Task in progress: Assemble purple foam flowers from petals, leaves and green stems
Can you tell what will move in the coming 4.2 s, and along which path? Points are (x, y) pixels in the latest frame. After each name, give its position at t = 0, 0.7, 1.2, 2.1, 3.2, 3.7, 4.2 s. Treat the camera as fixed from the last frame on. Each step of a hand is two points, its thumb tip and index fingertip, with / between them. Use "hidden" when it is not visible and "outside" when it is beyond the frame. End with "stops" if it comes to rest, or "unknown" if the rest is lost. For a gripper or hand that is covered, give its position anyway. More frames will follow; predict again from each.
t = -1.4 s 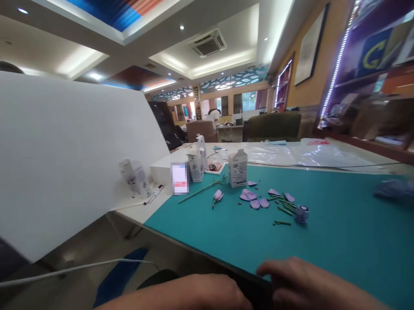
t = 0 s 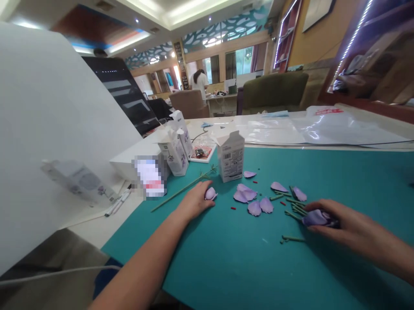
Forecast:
large purple flower head: (317, 220) (294, 215) (302, 205) (296, 209) (264, 196) (256, 190) (258, 192)
left hand: (213, 204)/(214, 182) (208, 203)/(204, 198) (207, 202)/(203, 200) (205, 202)/(200, 196) (266, 214)/(266, 191) (260, 203)/(260, 184) (262, 207)/(259, 183)
right hand: (310, 223)/(304, 214) (290, 223)/(284, 207) (302, 208)/(295, 194) (293, 210)/(290, 200) (261, 204)/(262, 189) (266, 201)/(266, 190) (261, 203)/(263, 186)

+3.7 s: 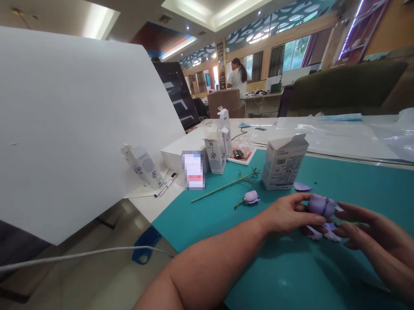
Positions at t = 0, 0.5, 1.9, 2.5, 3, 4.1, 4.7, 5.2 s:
large purple flower head: (321, 207) (324, 211) (349, 223) (352, 222) (351, 221) (341, 218) (334, 216) (319, 204)
left hand: (333, 226)/(328, 200) (333, 231)/(325, 199) (186, 161)/(186, 163) (188, 159)/(187, 161) (175, 152)/(182, 155) (341, 234)/(345, 217) (336, 232)/(338, 212) (339, 221)/(324, 202)
right hand: (340, 225)/(336, 210) (330, 225)/(330, 204) (337, 224)/(337, 204) (338, 224)/(339, 205) (341, 224)/(341, 202) (359, 221)/(349, 216) (377, 220)/(357, 210) (384, 214)/(364, 210)

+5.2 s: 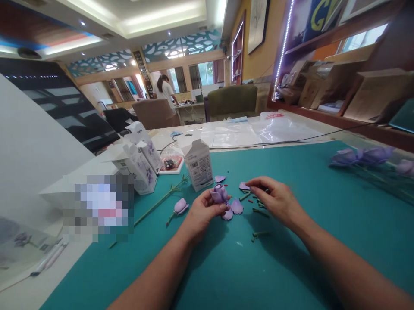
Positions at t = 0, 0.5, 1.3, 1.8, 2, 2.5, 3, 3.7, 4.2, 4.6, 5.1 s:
purple petal: (237, 207) (236, 208) (241, 192) (237, 200) (237, 203) (236, 204) (236, 205) (236, 207) (236, 207) (236, 208) (231, 199)
left hand: (229, 205)/(224, 192) (226, 202)/(221, 192) (225, 204)/(224, 192) (228, 207)/(225, 194) (227, 207)/(223, 195) (229, 206)/(224, 198) (230, 207)/(225, 199) (234, 210)/(225, 203) (233, 210)/(227, 204) (234, 211)/(228, 205) (223, 201)/(220, 196)
right hand: (251, 187)/(245, 188) (239, 208)/(232, 204) (240, 195)/(241, 199) (236, 198)/(245, 203) (236, 198)/(245, 203) (234, 199)/(244, 205) (234, 200)/(244, 207) (236, 204)/(245, 208) (238, 205)/(239, 202) (238, 207)/(239, 204) (240, 189)/(235, 197)

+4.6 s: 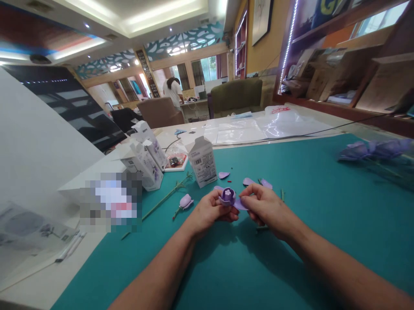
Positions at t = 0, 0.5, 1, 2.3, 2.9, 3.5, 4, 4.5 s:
large purple flower head: (228, 197) (218, 186) (215, 185) (230, 198) (231, 201) (230, 195) (226, 193) (219, 189)
purple petal: (239, 203) (235, 194) (232, 196) (242, 218) (245, 221) (238, 215) (231, 212) (226, 208)
purple petal: (231, 211) (231, 211) (230, 210) (241, 205) (242, 208) (239, 203) (238, 200) (232, 195)
left hand: (237, 205)/(232, 200) (226, 195)/(223, 191) (222, 194)/(224, 188) (233, 209)/(237, 206) (238, 211)/(237, 209) (232, 201)/(233, 199) (229, 199)/(231, 198) (224, 197)/(228, 189)
right hand: (241, 201)/(243, 199) (243, 184)/(239, 192) (236, 208)/(237, 209) (246, 202)/(246, 200) (246, 206)/(247, 203) (241, 199)/(244, 199) (245, 185)/(246, 192) (267, 183)/(272, 187)

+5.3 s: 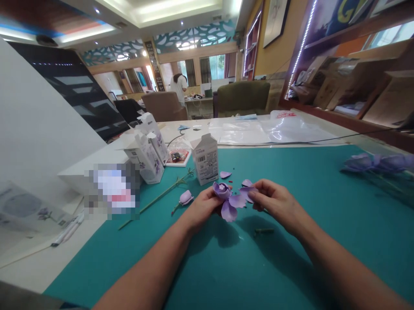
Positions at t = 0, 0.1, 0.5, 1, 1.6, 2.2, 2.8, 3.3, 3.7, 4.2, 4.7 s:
large purple flower head: (224, 194) (225, 195) (226, 198) (227, 199) (229, 201) (230, 203) (226, 197) (226, 192) (223, 195) (221, 195) (222, 191)
purple petal: (228, 212) (229, 213) (230, 217) (231, 219) (233, 221) (233, 222) (221, 211) hidden hidden hidden hidden
purple petal: (237, 201) (238, 203) (240, 207) (241, 208) (242, 210) (243, 212) (234, 207) (229, 203) (222, 203) (221, 204) hidden
purple petal: (246, 194) (247, 195) (246, 196) (245, 198) (245, 199) (245, 200) (240, 200) (239, 199) (233, 202) (232, 202) (230, 199)
left hand: (231, 196)/(233, 189) (232, 197)/(234, 190) (234, 199)/(236, 192) (235, 200)/(238, 194) (236, 203)/(241, 196) (238, 205)/(243, 197) (231, 196)/(232, 191) (228, 197)/(230, 187) (219, 184)/(224, 190) (215, 180)/(222, 187) unknown
right hand: (247, 191)/(249, 193) (245, 193)/(250, 197) (246, 189)/(241, 192) (245, 191)/(245, 195) (245, 193)/(246, 195) (245, 195)/(244, 197) (241, 197)/(240, 194) (239, 196)/(240, 193) (233, 202)/(238, 196) (232, 204)/(234, 197) (226, 202)/(231, 199)

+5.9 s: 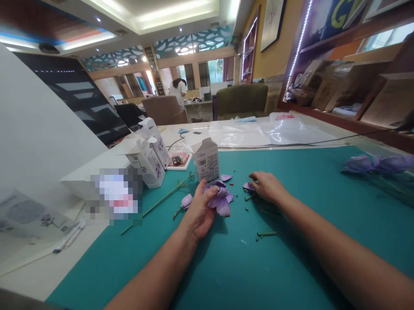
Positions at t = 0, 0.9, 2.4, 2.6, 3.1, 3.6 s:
large purple flower head: (221, 195) (215, 194) (216, 195) (217, 195) (218, 196) (212, 192)
purple petal: (248, 187) (235, 194) (228, 200) (227, 200) (228, 201) (221, 195)
left hand: (218, 186)/(207, 178) (217, 185)/(201, 174) (219, 187)/(204, 175) (219, 187)/(205, 175) (223, 190)/(207, 175) (212, 183)/(200, 172)
right hand: (251, 182)/(249, 179) (235, 193)/(241, 194) (228, 201)/(237, 208) (228, 201)/(236, 208) (228, 201)/(237, 208) (236, 190)/(237, 202)

